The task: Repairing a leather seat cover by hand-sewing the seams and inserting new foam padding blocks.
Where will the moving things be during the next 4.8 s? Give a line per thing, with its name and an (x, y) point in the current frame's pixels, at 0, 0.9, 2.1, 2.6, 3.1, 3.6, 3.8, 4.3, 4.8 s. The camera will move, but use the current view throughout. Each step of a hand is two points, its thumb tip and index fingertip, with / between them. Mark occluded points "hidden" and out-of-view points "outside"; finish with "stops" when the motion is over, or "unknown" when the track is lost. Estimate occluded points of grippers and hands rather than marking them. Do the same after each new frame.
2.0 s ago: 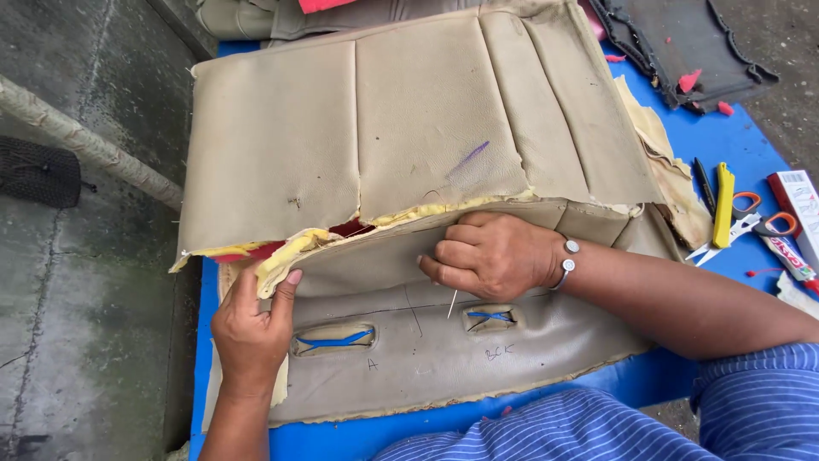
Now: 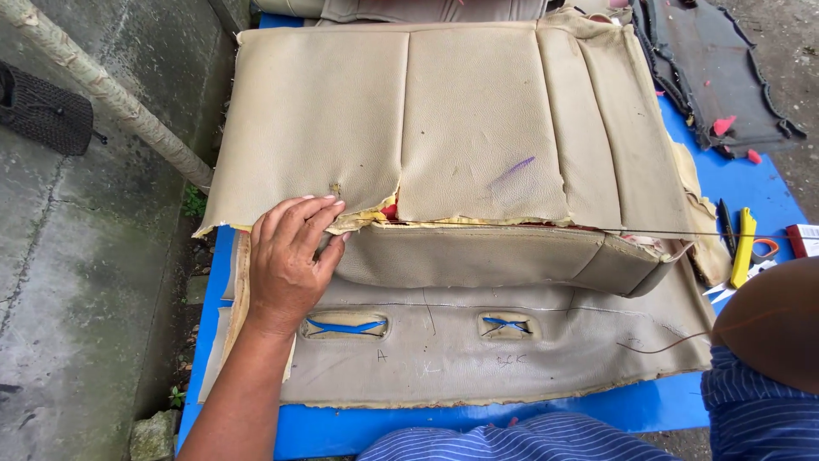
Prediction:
narrow beige leather side panel with yellow foam lining: (499, 256) (481, 259) (485, 266) (488, 268) (480, 263) (483, 260) (484, 261) (505, 262) (511, 263)
metal needle with brown thread: hidden (452, 254) hidden hidden hidden (333, 216) hidden hidden hidden
left hand: (346, 230)/(342, 205) (370, 233)/(367, 214) (305, 233)/(307, 226) (321, 233)/(312, 224) (322, 225)/(319, 221) (321, 223)/(318, 221) (321, 228)/(318, 221) (381, 249)/(367, 201) (385, 248)/(374, 206)
right hand: outside (448, 250)/(437, 220) (342, 223)/(333, 227) (343, 216)/(346, 216) (332, 209)/(338, 217) (345, 205)/(343, 210) (371, 148)/(370, 143) unknown

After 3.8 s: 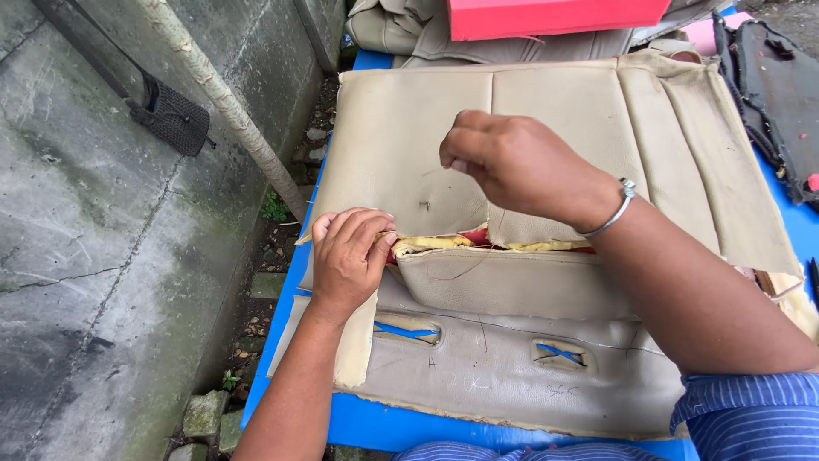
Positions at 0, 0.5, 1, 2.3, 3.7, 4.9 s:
narrow beige leather side panel with yellow foam lining: (544, 282) (565, 286) (571, 288) (568, 294) (574, 291) (567, 290)
metal needle with brown thread: hidden hidden hidden (571, 359) (719, 357) (582, 281)
left hand: (397, 233)/(394, 227) (445, 259)/(440, 214) (450, 259)/(446, 219) (581, 283)/(600, 279) (482, 238)/(477, 246) (468, 272)/(462, 266)

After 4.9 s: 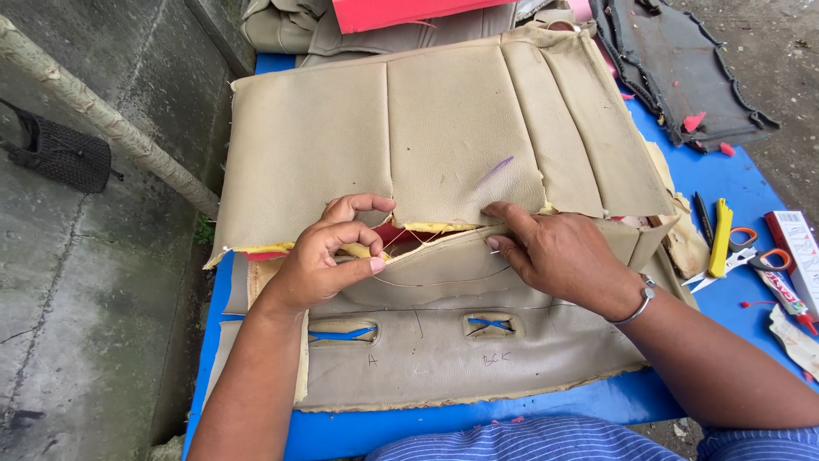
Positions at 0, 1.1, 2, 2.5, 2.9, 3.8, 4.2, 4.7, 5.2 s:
narrow beige leather side panel with yellow foam lining: (480, 264) (458, 271) (468, 282) (480, 280) (483, 278) (470, 289) (468, 287) (477, 287) (463, 294)
metal needle with brown thread: (495, 252) (470, 298) hidden hidden (392, 299) (419, 267) (508, 202) hidden hidden
left hand: (382, 265)/(377, 260) (387, 206)/(372, 234) (406, 293)/(380, 230) (373, 280)/(338, 257) (349, 248)/(330, 253) (335, 241)/(324, 249) (328, 233)/(321, 230) (319, 229)/(311, 224) (309, 225)/(302, 231)
right hand: (498, 242)/(491, 209) (473, 289)/(457, 252) (736, 236)/(682, 213) (662, 254)/(637, 200) (400, 298)/(406, 280) (442, 243)/(431, 239) (523, 179)/(538, 180) (772, 99)/(726, 79) (655, 176)/(663, 153)

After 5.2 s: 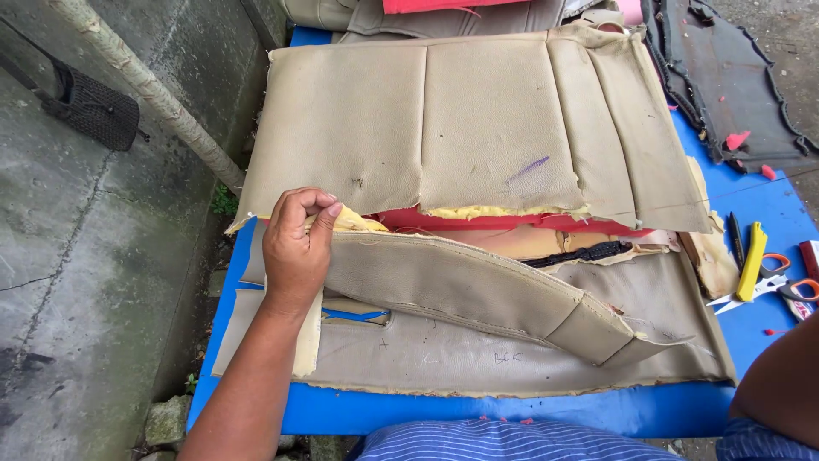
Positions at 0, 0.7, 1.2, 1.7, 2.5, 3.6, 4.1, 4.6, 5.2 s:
narrow beige leather side panel with yellow foam lining: (480, 284) (480, 296) (480, 292) (489, 303) (455, 350) (461, 324) (454, 316) (470, 312) (443, 314)
metal needle with brown thread: hidden (400, 258) (603, 156) (551, 182) (600, 390) hidden hidden (665, 292) (784, 243)
left hand: (334, 198)/(326, 204) (362, 189)/(357, 196) (325, 213)/(324, 205) (536, 194)/(545, 161) (406, 443)/(427, 371) (345, 314)/(342, 258) (340, 323)/(344, 274) (346, 324)/(356, 277) (283, 292)/(307, 262)
right hand: (702, 181)/(712, 158) (413, 257)/(415, 250) (641, 122)/(622, 134) (562, 181)/(567, 199) (614, 392)/(620, 379) outside unknown

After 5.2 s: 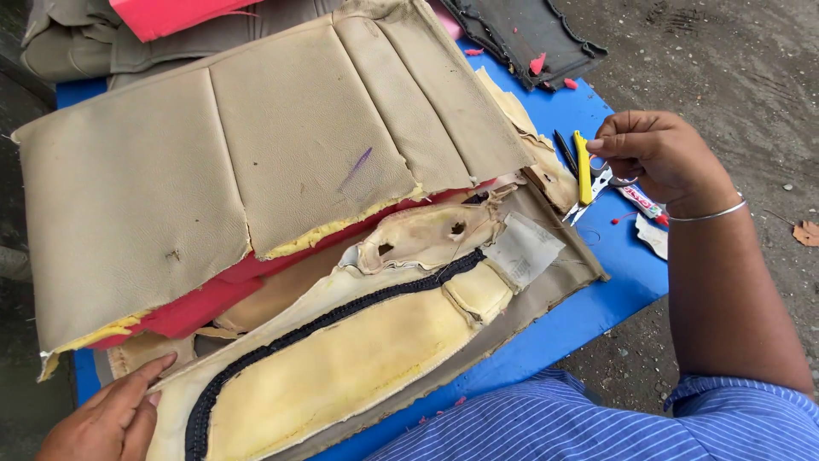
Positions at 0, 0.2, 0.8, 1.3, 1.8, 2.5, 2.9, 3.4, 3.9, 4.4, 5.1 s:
narrow beige leather side panel with yellow foam lining: (352, 336) (355, 330) (348, 348) (356, 324) (354, 333) (361, 327) (386, 317) stops
metal needle with brown thread: (591, 151) (569, 179) (622, 114) hidden hidden hidden hidden hidden hidden hidden hidden
left hand: (156, 404)/(175, 356) (175, 403)/(188, 359) (170, 406)/(187, 358) (199, 375)/(193, 322) (321, 245)/(321, 192) (362, 254)/(362, 197) (372, 254)/(359, 196) (399, 224)/(392, 138) (427, 219)/(431, 173) (457, 153)/(412, 116) (424, 54)/(403, 81)
right hand: (592, 152)/(604, 152) (568, 178)/(585, 182) (626, 108)/(627, 112) (589, 187)/(584, 160) (455, 250)/(440, 239) (380, 285)/(371, 268) (361, 219)/(332, 164) (376, 216)/(351, 170) (368, 215)/(343, 178) (374, 203)/(364, 175) (378, 162)/(386, 165)

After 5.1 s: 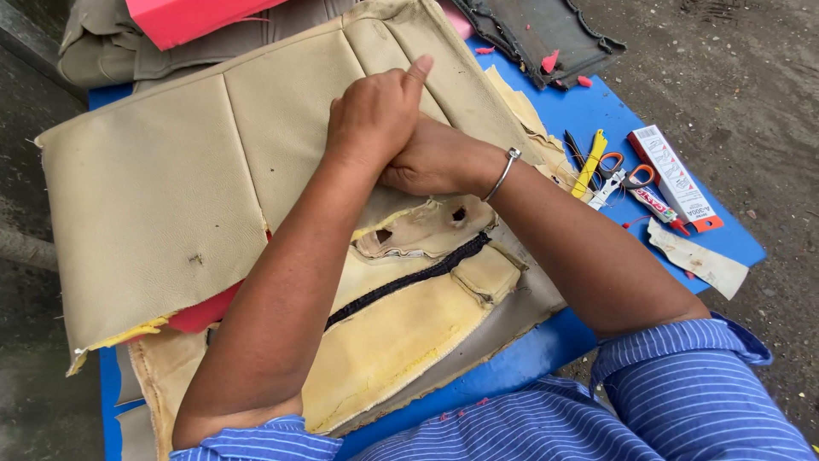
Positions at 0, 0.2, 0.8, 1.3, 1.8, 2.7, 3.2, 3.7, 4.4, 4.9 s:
beige leather seat cover with red foam backing: (297, 166) (303, 165) (295, 169) (295, 166) (299, 166) (299, 169) (304, 169) (306, 162) (302, 165) (270, 130)
narrow beige leather side panel with yellow foam lining: (384, 320) (384, 320) (384, 320) (384, 320) (384, 320) (384, 320) (402, 328) (406, 340) (417, 363) (379, 306)
left hand: (425, 66)/(407, 91) (375, 100)/(361, 80) (421, 214)/(369, 125) (406, 209)/(378, 135) (409, 208)/(377, 137) (411, 210)/(414, 145) (427, 226)/(446, 179) (415, 230)/(445, 175) (411, 250)/(400, 256) (371, 198)/(369, 190)
right hand: (380, 173)/(390, 175) (355, 154)/(352, 118) (398, 159)/(388, 124) (394, 156)/(397, 138) (393, 154)/(402, 144) (413, 172)/(409, 118) (484, 329)/(457, 316) (497, 363)/(462, 346) (506, 382)/(455, 370) (511, 281)/(445, 265)

